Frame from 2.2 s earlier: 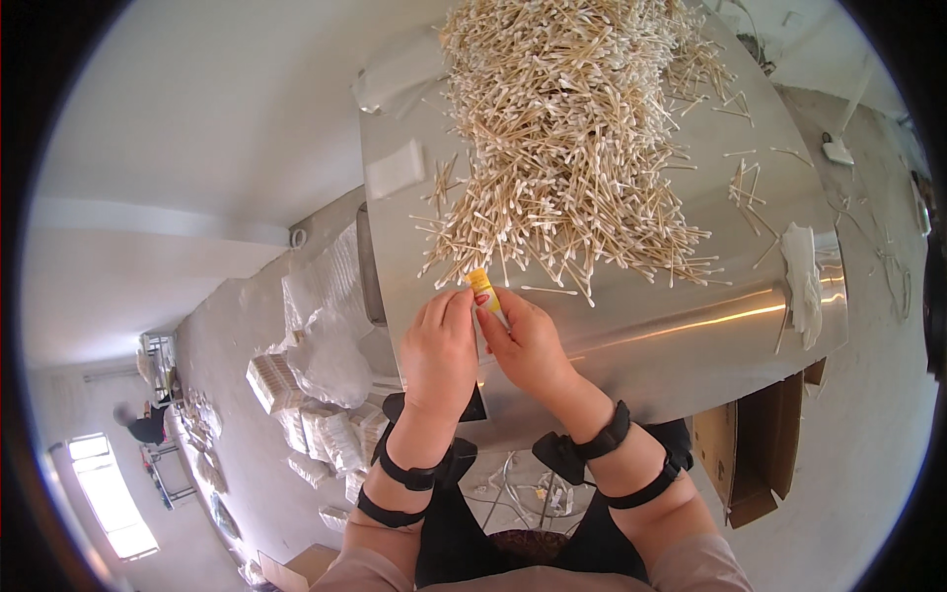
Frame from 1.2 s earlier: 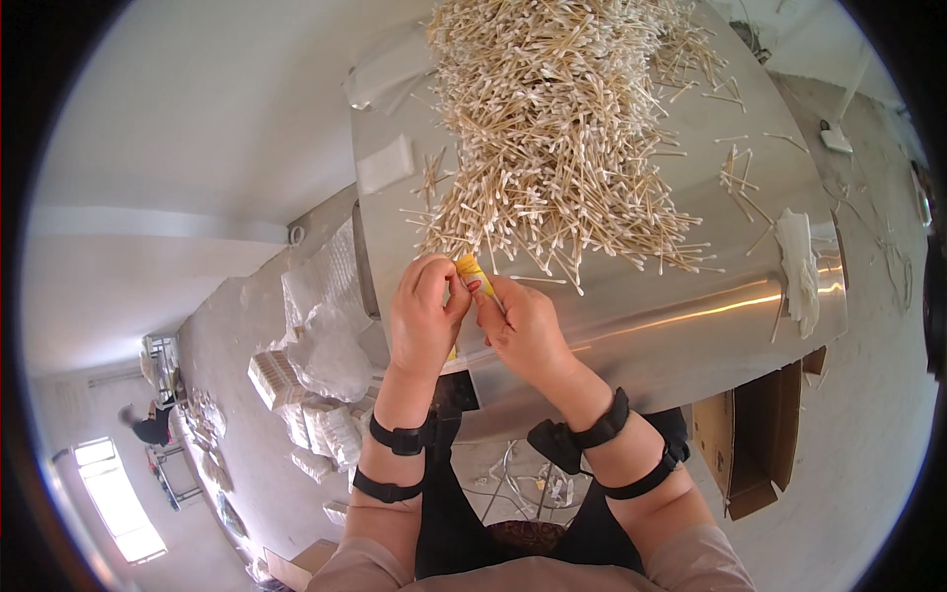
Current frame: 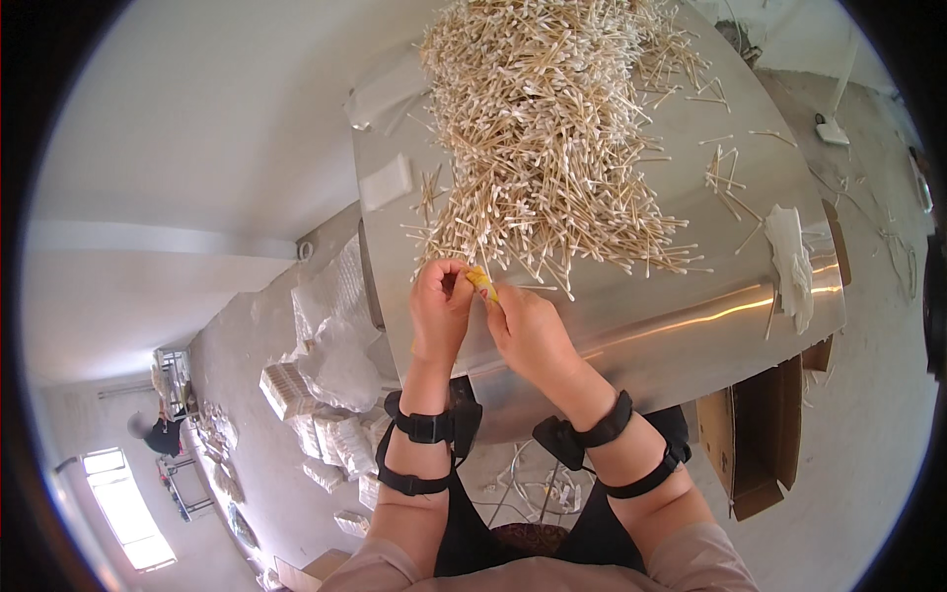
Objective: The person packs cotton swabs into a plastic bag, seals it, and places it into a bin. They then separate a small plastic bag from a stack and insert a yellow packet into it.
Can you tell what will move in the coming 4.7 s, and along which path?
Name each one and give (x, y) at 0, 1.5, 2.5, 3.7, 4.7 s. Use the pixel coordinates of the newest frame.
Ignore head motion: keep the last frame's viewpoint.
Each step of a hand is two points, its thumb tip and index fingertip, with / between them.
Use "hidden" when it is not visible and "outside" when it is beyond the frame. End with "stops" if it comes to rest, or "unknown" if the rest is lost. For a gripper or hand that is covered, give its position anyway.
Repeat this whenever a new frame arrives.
stack of small clear plastic bags: hidden (494, 275) (451, 312) (488, 283) (470, 307)
yellow label packet: (481, 283) (494, 276) (451, 316) (438, 335) hidden
small rubber band: (471, 277) hidden hidden (411, 125) (411, 125)
left hand: (462, 275)/(461, 270) (444, 179)/(455, 183) (446, 325)/(427, 315) (439, 344)/(426, 347) (474, 323)/(450, 326)
right hand: (490, 305)/(499, 306) (500, 289)/(494, 301) (468, 334)/(460, 311) (489, 297)/(484, 288) (475, 325)/(475, 267)

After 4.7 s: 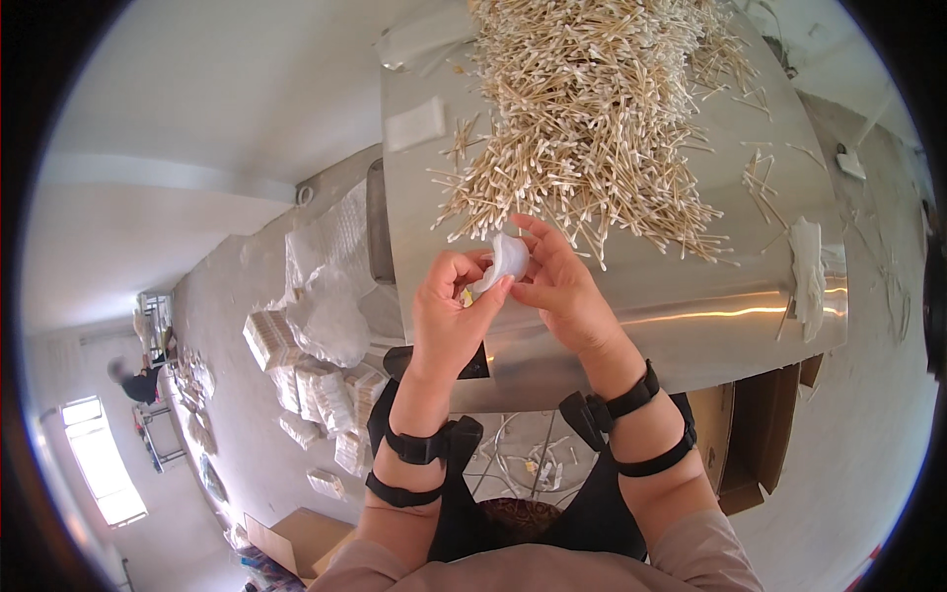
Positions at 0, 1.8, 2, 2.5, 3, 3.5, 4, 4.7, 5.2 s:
stack of small clear plastic bags: (505, 262) (454, 264) (506, 295) (484, 297) (429, 229) (416, 125) (438, 135) (424, 137) (424, 137)
left hand: (507, 280)/(480, 280) (440, 254)/(436, 242) (494, 310)/(491, 294) (482, 300)/(479, 286) (420, 239)/(430, 218) (412, 126)/(413, 113) (433, 139)/(429, 111) (387, 223)/(385, 215) (428, 210)/(420, 183)
right hand: (509, 281)/(513, 221) (515, 297)/(509, 285) (496, 315)/(498, 265) (498, 304)/(505, 282) (503, 292)/(509, 274) (506, 297)/(509, 286) (516, 291)/(515, 284) (530, 270)/(528, 262) (531, 270)/(529, 263)

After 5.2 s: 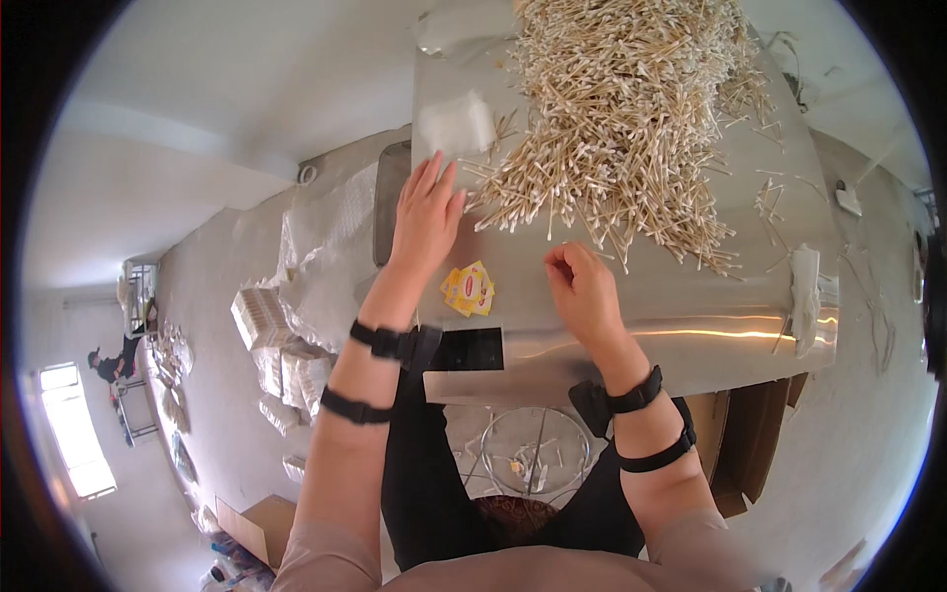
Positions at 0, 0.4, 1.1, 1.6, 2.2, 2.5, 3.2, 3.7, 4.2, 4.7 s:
large clear zip bag with packets: hidden hidden hidden (894, 380) (817, 466) (788, 441) (753, 428) stops
left hand: (456, 198)/(451, 169) (488, 165)/(470, 139) (420, 370)/(406, 332) (416, 386)/(408, 365) (413, 384)/(410, 369) (414, 384)/(410, 369) (418, 384)/(419, 373) (463, 291)/(460, 285) (472, 148)/(468, 130) (452, 151)/(458, 147)
right hand: (555, 267)/(555, 260) (555, 271)/(553, 263) (775, 363)/(781, 352) unknown

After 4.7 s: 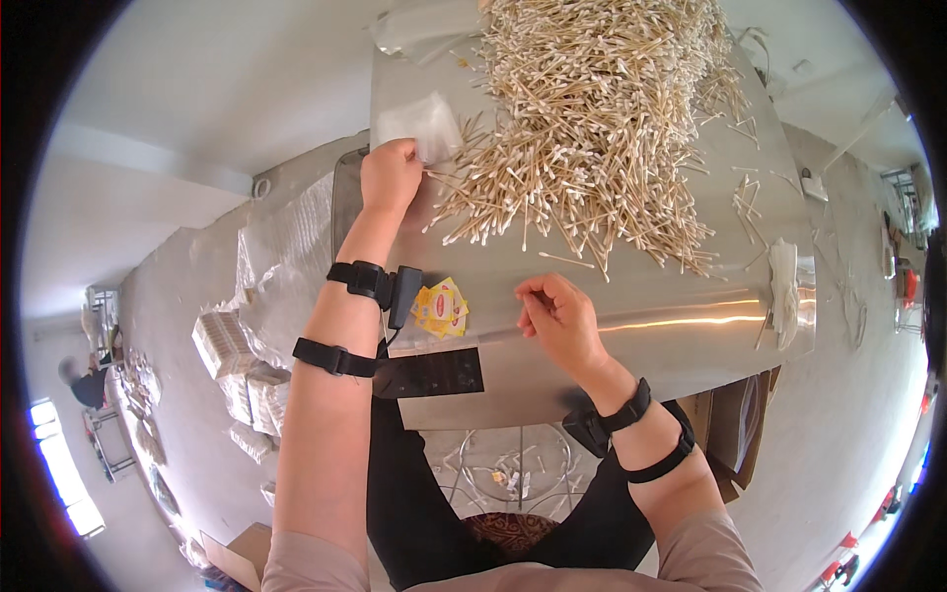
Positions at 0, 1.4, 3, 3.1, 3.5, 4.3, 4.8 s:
single small clear plastic bag: hidden (406, 130) (457, 481) (457, 482) (471, 484) (491, 475) (466, 464)
left hand: (412, 157)/(418, 153) (406, 145)/(405, 145) (484, 492)/(480, 490) (484, 493)/(478, 490) (481, 493)/(475, 491) (487, 494)/(479, 481) (473, 468)/(462, 444)
right hand: (527, 298)/(520, 295) (526, 294)/(519, 291) (492, 509)/(478, 495) (492, 508)/(478, 496) (491, 500)/(498, 492) (500, 481)/(490, 465) (463, 469)/(456, 453)

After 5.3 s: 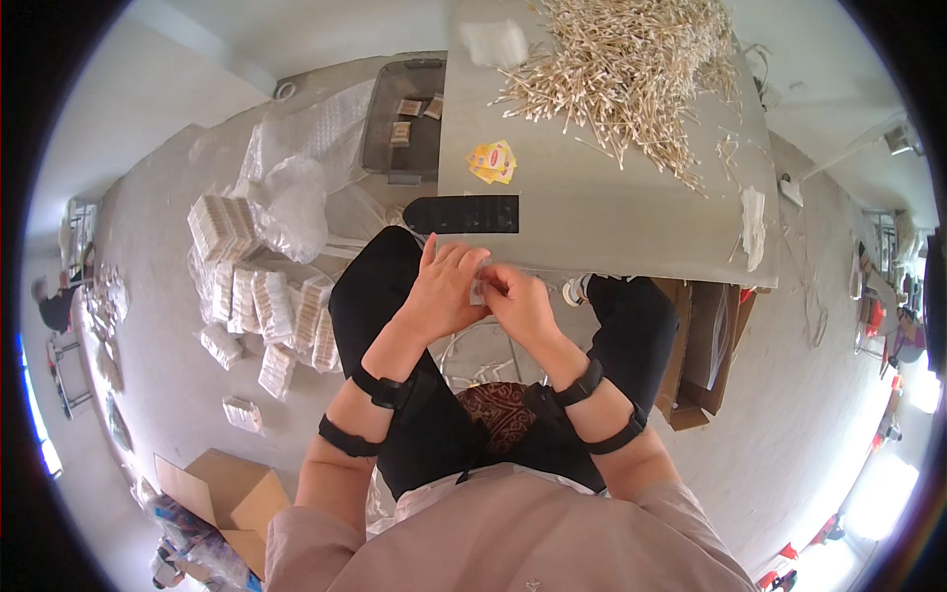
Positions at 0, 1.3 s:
single small clear plastic bag: (478, 289) (446, 217)
left hand: (484, 293)/(484, 260) (435, 231)/(455, 187)
right hand: (485, 286)/(483, 276) (716, 341)/(730, 332)

